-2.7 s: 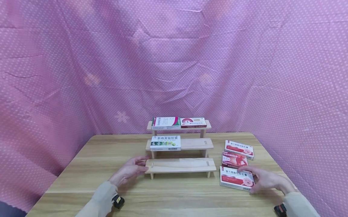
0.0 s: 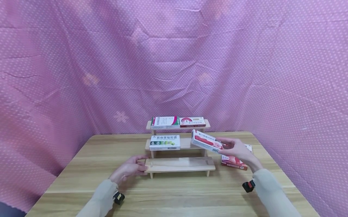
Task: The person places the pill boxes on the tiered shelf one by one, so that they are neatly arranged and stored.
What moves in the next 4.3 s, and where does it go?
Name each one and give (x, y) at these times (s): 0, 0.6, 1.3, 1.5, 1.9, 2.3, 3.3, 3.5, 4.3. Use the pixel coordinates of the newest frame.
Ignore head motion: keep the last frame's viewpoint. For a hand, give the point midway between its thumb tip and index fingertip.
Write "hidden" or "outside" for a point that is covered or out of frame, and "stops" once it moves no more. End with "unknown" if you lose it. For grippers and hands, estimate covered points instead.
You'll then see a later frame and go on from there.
white and red pill box: (207, 142) (200, 141) (196, 141) stops
right hand: (215, 145) (208, 141) (203, 140) (203, 140) (202, 140) (202, 140) (214, 142) (219, 145) (234, 157)

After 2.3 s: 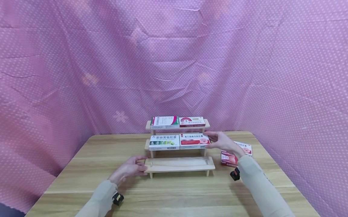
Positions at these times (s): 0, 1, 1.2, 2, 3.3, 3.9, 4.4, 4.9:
red pill box: (233, 160) (233, 160) (233, 160) (233, 160) (231, 161) (231, 161) (230, 160) (223, 162)
right hand: (202, 140) (213, 141) (218, 145) (234, 157) (232, 163) (234, 163) (235, 162) (228, 164)

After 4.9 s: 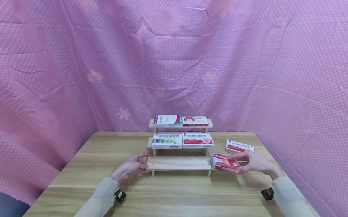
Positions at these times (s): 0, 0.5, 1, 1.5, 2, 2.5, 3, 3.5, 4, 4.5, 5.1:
red pill box: (226, 163) (214, 166) (206, 164) (197, 164) (189, 162) (179, 163) (173, 163) (166, 163) stops
right hand: (230, 164) (219, 166) (211, 164) (203, 165) (194, 163) (184, 164) (177, 164) (171, 163) (169, 162) (170, 161) (182, 161)

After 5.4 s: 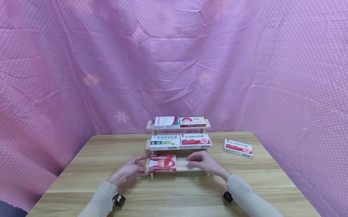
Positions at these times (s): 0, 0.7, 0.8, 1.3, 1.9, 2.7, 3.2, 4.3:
white and red pill box: (238, 148) (238, 148) (238, 148) (238, 148) (238, 148) (238, 149) (236, 150) (230, 157)
right hand: (185, 162) (203, 155) (207, 153) (219, 143) (231, 142) (240, 149) (240, 154) (237, 158)

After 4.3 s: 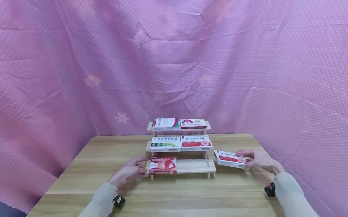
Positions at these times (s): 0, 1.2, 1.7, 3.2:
white and red pill box: (231, 159) (209, 165) (203, 165) (194, 164)
right hand: (238, 160) (217, 165) (211, 165) (201, 164)

